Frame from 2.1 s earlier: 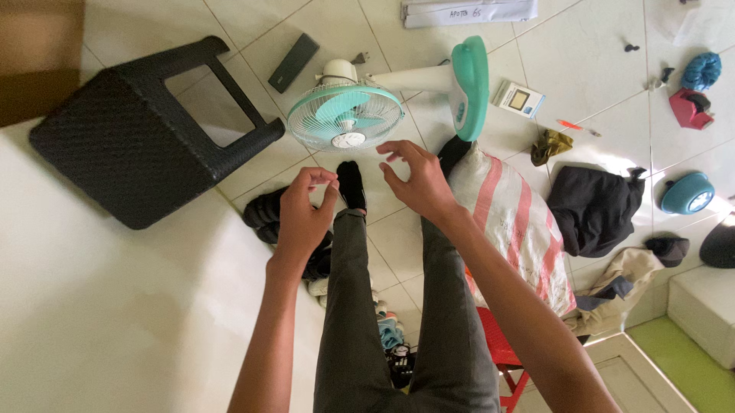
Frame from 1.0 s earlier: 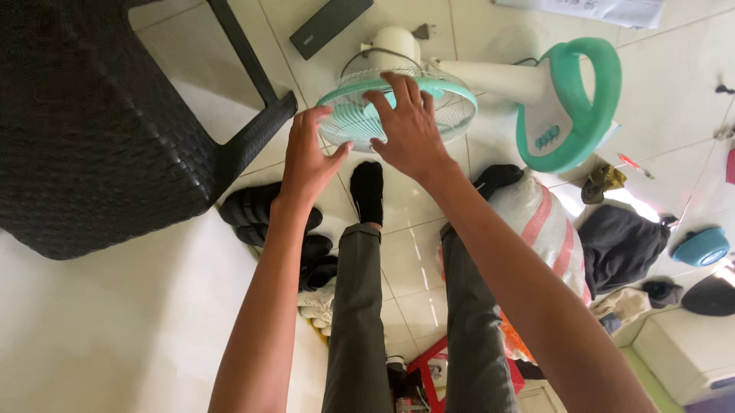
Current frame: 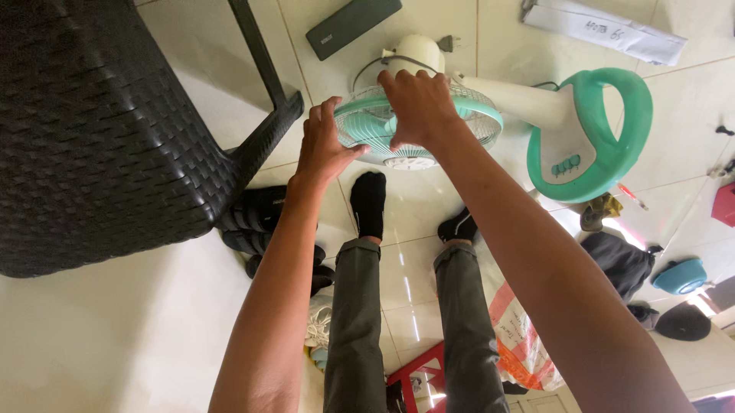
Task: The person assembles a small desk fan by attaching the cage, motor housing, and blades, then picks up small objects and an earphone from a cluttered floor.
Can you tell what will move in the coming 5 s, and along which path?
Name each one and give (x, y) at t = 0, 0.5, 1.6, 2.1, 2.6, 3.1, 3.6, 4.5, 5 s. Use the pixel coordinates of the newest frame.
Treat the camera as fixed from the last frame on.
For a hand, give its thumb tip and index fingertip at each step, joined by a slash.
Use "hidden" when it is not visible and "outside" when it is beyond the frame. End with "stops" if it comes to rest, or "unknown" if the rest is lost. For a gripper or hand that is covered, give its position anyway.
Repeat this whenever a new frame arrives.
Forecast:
white and teal desk fan with power cord: (459, 106) (466, 120) (526, 164) (569, 187) (620, 214) (659, 231) (680, 243) (650, 256) (637, 255)
left hand: (368, 151)/(338, 97) (374, 170)/(351, 101) (431, 227)/(439, 161) (480, 264)/(518, 195) (553, 307)/(630, 249) (609, 320)/(705, 275) (639, 345)/outside (594, 334)/(687, 302) (579, 334)/(671, 307)
right hand: (397, 148)/(387, 82) (407, 162)/(397, 100) (493, 235)/(513, 178) (553, 278)/(612, 226) (617, 309)/(699, 275) (649, 319)/outside (660, 327)/outside (620, 328)/(685, 310) (606, 334)/(670, 310)

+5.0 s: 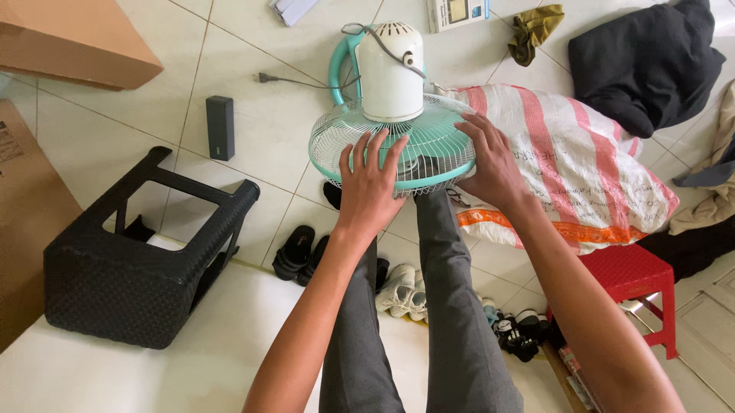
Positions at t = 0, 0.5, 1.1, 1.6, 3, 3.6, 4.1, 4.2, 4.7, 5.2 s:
left hand: (403, 198)/(404, 137) (399, 199)/(403, 142) (415, 203)/(404, 137) (384, 63)/(384, 28) (384, 108)/(380, 98) (359, 100)/(349, 78) (295, 82)/(291, 72) (283, 81)/(279, 73) (241, 73)/(238, 67) (241, 76)/(239, 71)
right hand: (450, 176)/(459, 123) (420, 197)/(420, 137) (414, 206)/(423, 130) (410, 110)/(425, 61) (418, 93)/(425, 58) (372, 101)/(375, 87) (306, 89)/(305, 77) (293, 87)/(289, 75) (261, 73)/(258, 62) (263, 71)/(262, 64)

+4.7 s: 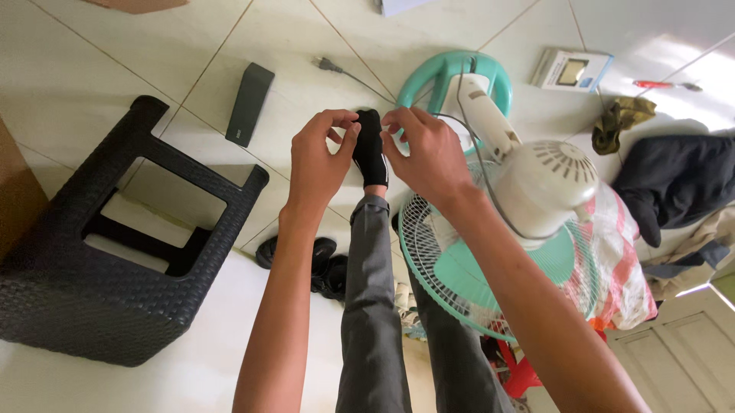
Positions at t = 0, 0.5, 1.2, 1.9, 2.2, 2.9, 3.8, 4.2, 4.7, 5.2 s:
white and teal desk fan with power cord: (505, 206) (505, 206) (505, 206) (516, 176) (507, 172) (495, 183) (509, 233) (526, 243) (569, 257) (545, 239)
left hand: (357, 125)/(355, 115) (329, 94)/(327, 85) (327, 79)/(317, 67) (333, 82)/(321, 68) (324, 84)/(316, 67) (344, 107)/(341, 82) (406, 169)/(400, 162) (424, 180)/(418, 179) (469, 224)/(460, 215) (555, 294)/(577, 293)
right hand: (386, 136)/(388, 122) (362, 98)/(362, 87) (342, 88)/(339, 72) (335, 94)/(325, 71) (329, 82)/(333, 72) (344, 86)/(339, 58) (435, 191)/(436, 179) (585, 288)/(596, 286) (725, 314)/outside (641, 240)/(650, 231)

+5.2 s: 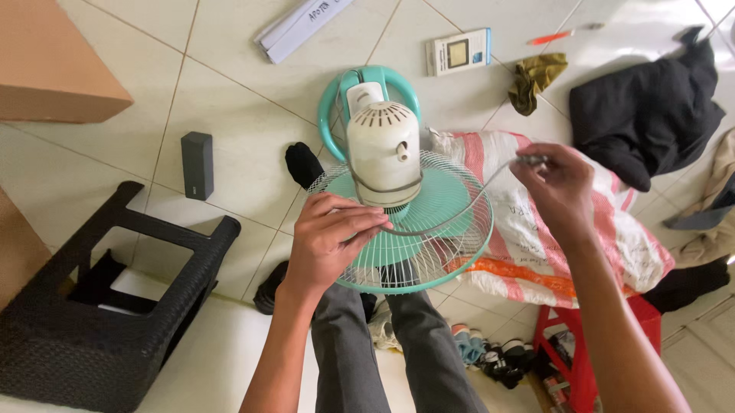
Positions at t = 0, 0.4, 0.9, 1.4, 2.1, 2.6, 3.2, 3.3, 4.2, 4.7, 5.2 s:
white and teal desk fan with power cord: (390, 186) (402, 178) (407, 167) (404, 166) (395, 183) (395, 183) (393, 191) (392, 191) (398, 206) (412, 241) (446, 317)
left hand: (382, 226)/(383, 215) (410, 220)/(414, 203) (437, 196)/(440, 179) (436, 188)/(438, 175) (401, 246)/(393, 225) (421, 318)/(393, 233) (394, 290)/(392, 227) (390, 282)/(393, 227) (387, 295)/(396, 226) (392, 331)/(408, 261) outside/(438, 339)
right hand: (513, 166)/(520, 155) (481, 152)/(485, 139) (444, 188)/(445, 173) (437, 178)/(438, 162) (434, 229)/(437, 206) (425, 299)/(426, 236) (427, 278)/(421, 221) (426, 276)/(420, 220) (439, 286)/(426, 227) (453, 329)/(447, 266) outside/(499, 354)

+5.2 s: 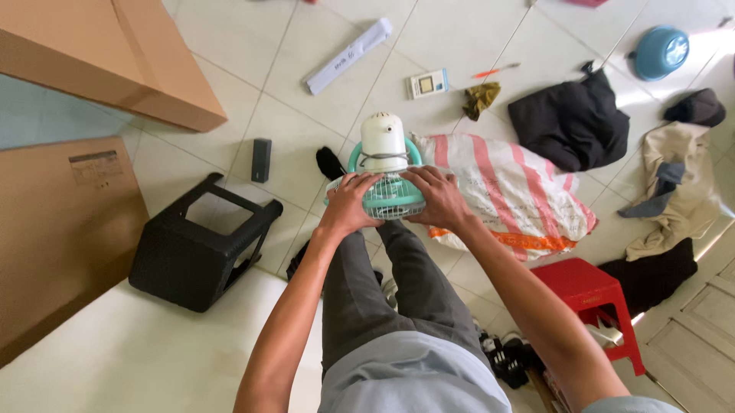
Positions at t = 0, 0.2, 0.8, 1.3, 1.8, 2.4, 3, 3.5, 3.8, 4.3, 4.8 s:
white and teal desk fan with power cord: (386, 170) (392, 174) (415, 195) (432, 201) (439, 191) (452, 157) (465, 118) (481, 72) (499, 33) outside outside
left hand: (379, 224)/(381, 175) (383, 231)/(388, 179) (399, 257)/(407, 198) (407, 258)/(419, 200) (410, 247)/(428, 180) (419, 221)/(445, 140) (424, 181)/(467, 94) (432, 132)/(488, 36) (459, 93)/outside (537, 17)/outside outside
right hand: (408, 219)/(404, 172) (413, 229)/(411, 179) (435, 259)/(443, 205) (446, 268)/(461, 216) (451, 265)/(477, 200) (455, 231)/(497, 161) (458, 195)/(522, 122) (473, 156)/(540, 72) (497, 118)/(571, 24) (575, 45)/outside outside

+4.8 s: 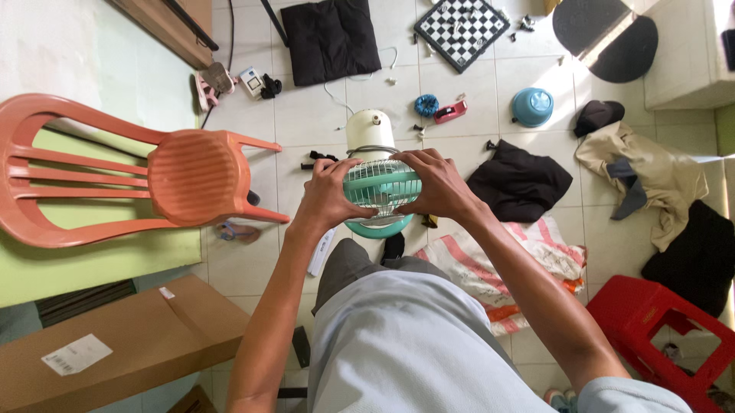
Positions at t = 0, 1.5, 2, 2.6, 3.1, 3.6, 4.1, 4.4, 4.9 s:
white and teal desk fan with power cord: (376, 174) (358, 32) (351, 7) outside outside outside outside outside outside
left hand: (372, 217)/(359, 164) (350, 71)/(352, 23) (342, 42)/outside (347, 5)/outside outside outside outside outside outside
right hand: (400, 212)/(393, 157) (373, 72)/(381, 18) (367, 44)/outside (372, 2)/outside outside outside outside outside outside

